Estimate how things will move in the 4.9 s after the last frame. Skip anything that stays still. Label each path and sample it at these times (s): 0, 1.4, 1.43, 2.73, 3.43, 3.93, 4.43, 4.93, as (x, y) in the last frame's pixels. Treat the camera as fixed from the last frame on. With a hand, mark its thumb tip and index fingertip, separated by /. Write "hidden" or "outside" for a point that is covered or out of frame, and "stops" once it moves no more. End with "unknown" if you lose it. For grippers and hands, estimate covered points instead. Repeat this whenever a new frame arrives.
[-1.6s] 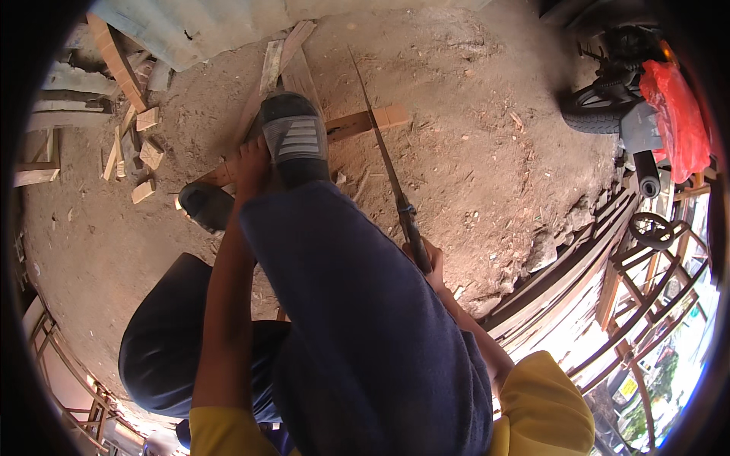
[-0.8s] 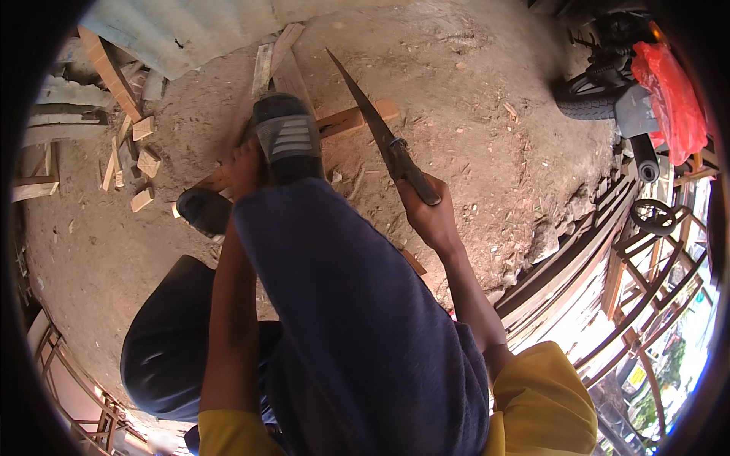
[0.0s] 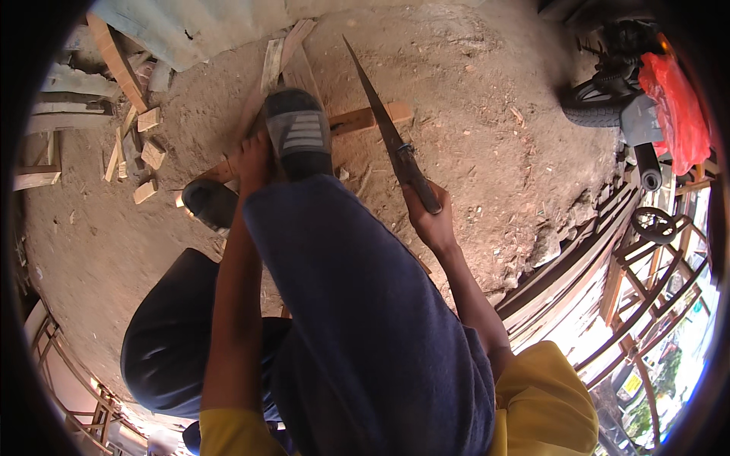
hand saw: (390, 133) (392, 141) (389, 140) (420, 195) (396, 140) (399, 152) (422, 197) (427, 196)
right hand: (409, 195)/(409, 204) (407, 200)/(408, 210) (406, 202)/(406, 211) (442, 264)/(442, 266) (417, 202)/(417, 210) (421, 213)/(420, 220) (443, 260)/(442, 263) (447, 253)/(446, 258)

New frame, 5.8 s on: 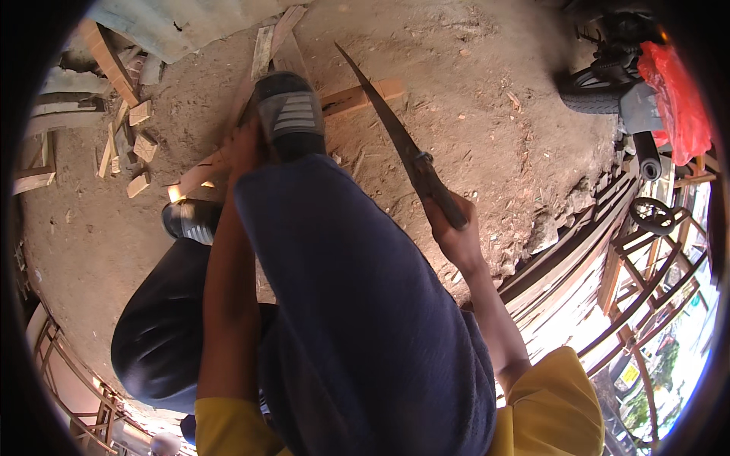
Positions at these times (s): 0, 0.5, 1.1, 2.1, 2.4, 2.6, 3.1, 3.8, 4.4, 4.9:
hand saw: (403, 141) (387, 128) (402, 148) (401, 162) (392, 136) (389, 130) (387, 115) (381, 116) (388, 126) (388, 144)
right hand: (429, 203)/(429, 209) (401, 183)/(405, 195) (430, 209)/(429, 215) (418, 222)/(419, 226) (411, 195)/(411, 203) (410, 190)/(411, 196) (405, 174)/(406, 184) (392, 163)/(394, 175) (408, 184)/(412, 195) (399, 205)/(403, 211)

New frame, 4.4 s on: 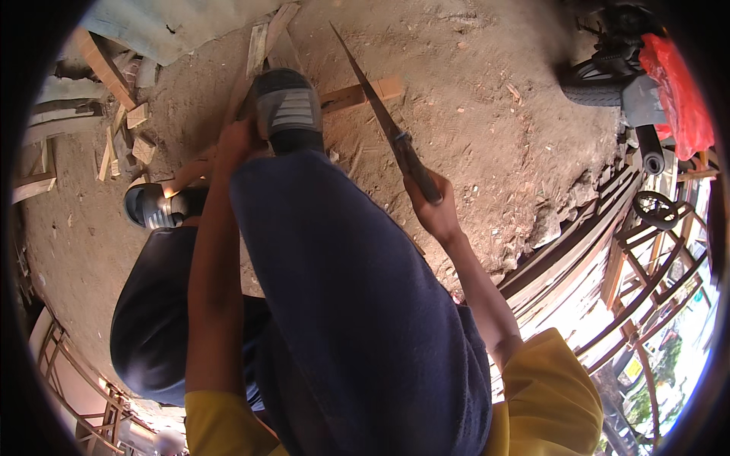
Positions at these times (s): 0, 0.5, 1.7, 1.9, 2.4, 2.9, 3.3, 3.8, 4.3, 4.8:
hand saw: (387, 121) (387, 138) (375, 88) (384, 146) (393, 147) (392, 142) (396, 153) (392, 146) (389, 140) (392, 148)
right hand: (407, 180)/(411, 190) (399, 201)/(403, 206) (389, 138)/(390, 146) (401, 209)/(401, 210) (405, 211)/(407, 217) (408, 205)/(409, 211) (408, 211)/(407, 212) (408, 207)/(408, 212) stops

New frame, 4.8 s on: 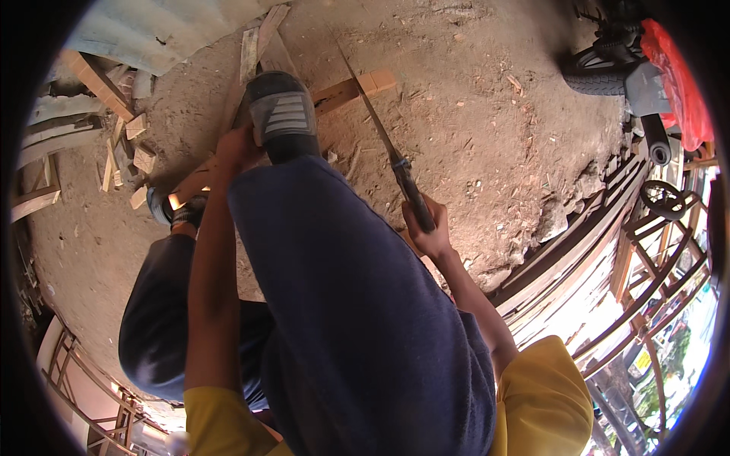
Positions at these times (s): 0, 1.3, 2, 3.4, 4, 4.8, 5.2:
hand saw: (390, 148) (378, 93) (394, 156) (401, 165) (407, 175) (379, 119) (378, 113)
left hand: (264, 147)/(257, 122) (261, 160)/(248, 147) (262, 157)/(246, 145) (268, 156)/(250, 152) (267, 155)/(252, 149) (261, 151)/(245, 137) (264, 148)/(248, 137)
right hand: (404, 206)/(408, 211) (396, 159)/(396, 165) (412, 224)/(415, 227) (421, 235)/(427, 241) (425, 242)/(435, 253) (397, 183)/(396, 186) (395, 176)/(398, 182)

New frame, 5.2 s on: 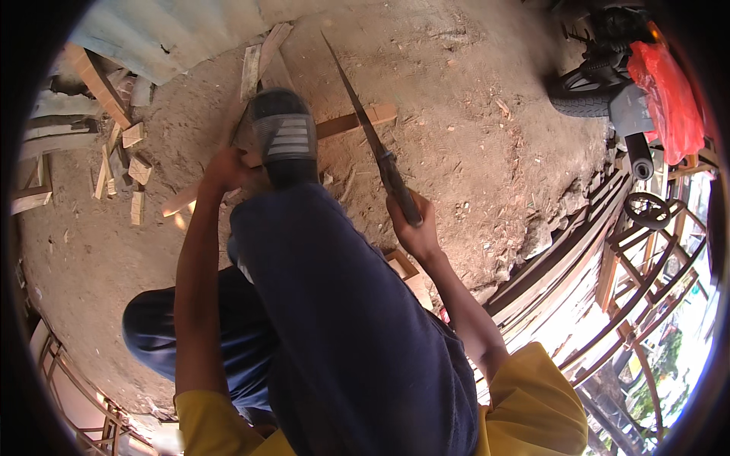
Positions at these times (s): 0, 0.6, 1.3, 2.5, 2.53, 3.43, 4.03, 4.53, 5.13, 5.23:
hand saw: (373, 140) (398, 188) (381, 149) (376, 150) (373, 153) (376, 146) (399, 200) (401, 199) (393, 169) (398, 191)
long reddish-brown wooden batten: (277, 148) (275, 145) (276, 155) (279, 162) (278, 163) (279, 156) (275, 157) (275, 156) (281, 153) (275, 156)
left hand: (259, 170)/(243, 158) (257, 170)/(244, 160) (259, 177)/(246, 166) (268, 188)/(247, 172) (267, 188)/(246, 173) (266, 180)/(251, 171) (261, 183)/(245, 170) (263, 183)/(245, 175) (264, 180)/(250, 169) (261, 179)/(247, 169)
right hand: (389, 201)/(391, 207) (418, 249)/(418, 250) (393, 206)/(396, 213) (387, 212)/(391, 220) (384, 215)/(388, 222) (394, 214)/(395, 218) (418, 259)/(418, 261) (421, 264)/(421, 265) (412, 235)/(414, 240) (417, 251)/(419, 256)

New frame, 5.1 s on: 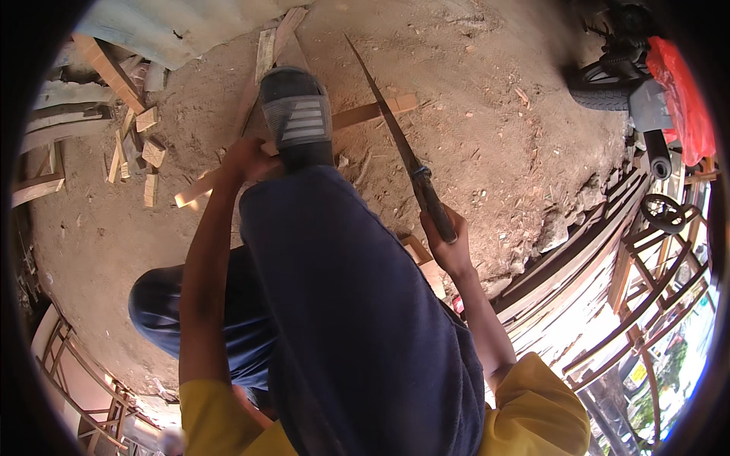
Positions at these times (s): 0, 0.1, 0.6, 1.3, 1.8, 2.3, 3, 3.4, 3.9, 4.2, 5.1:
hand saw: (406, 152) (411, 174) (419, 184) (404, 151) (393, 140) (416, 130) (406, 134) (424, 131) (395, 117) (389, 103) (390, 116)
left hand: (276, 163)/(262, 152) (272, 162)/(259, 152) (277, 164)/(259, 159) (276, 159)/(259, 151) (264, 151)/(247, 138) unknown
right hand: (425, 220)/(427, 225) (430, 236)/(432, 241) (434, 240)/(436, 245) (419, 203)/(422, 213) (410, 206)/(412, 212) (419, 208)/(419, 213) (410, 209)/(411, 215) (421, 199)/(421, 208) (405, 187)/(405, 192) (398, 170)/(402, 178) (403, 181)/(403, 183)

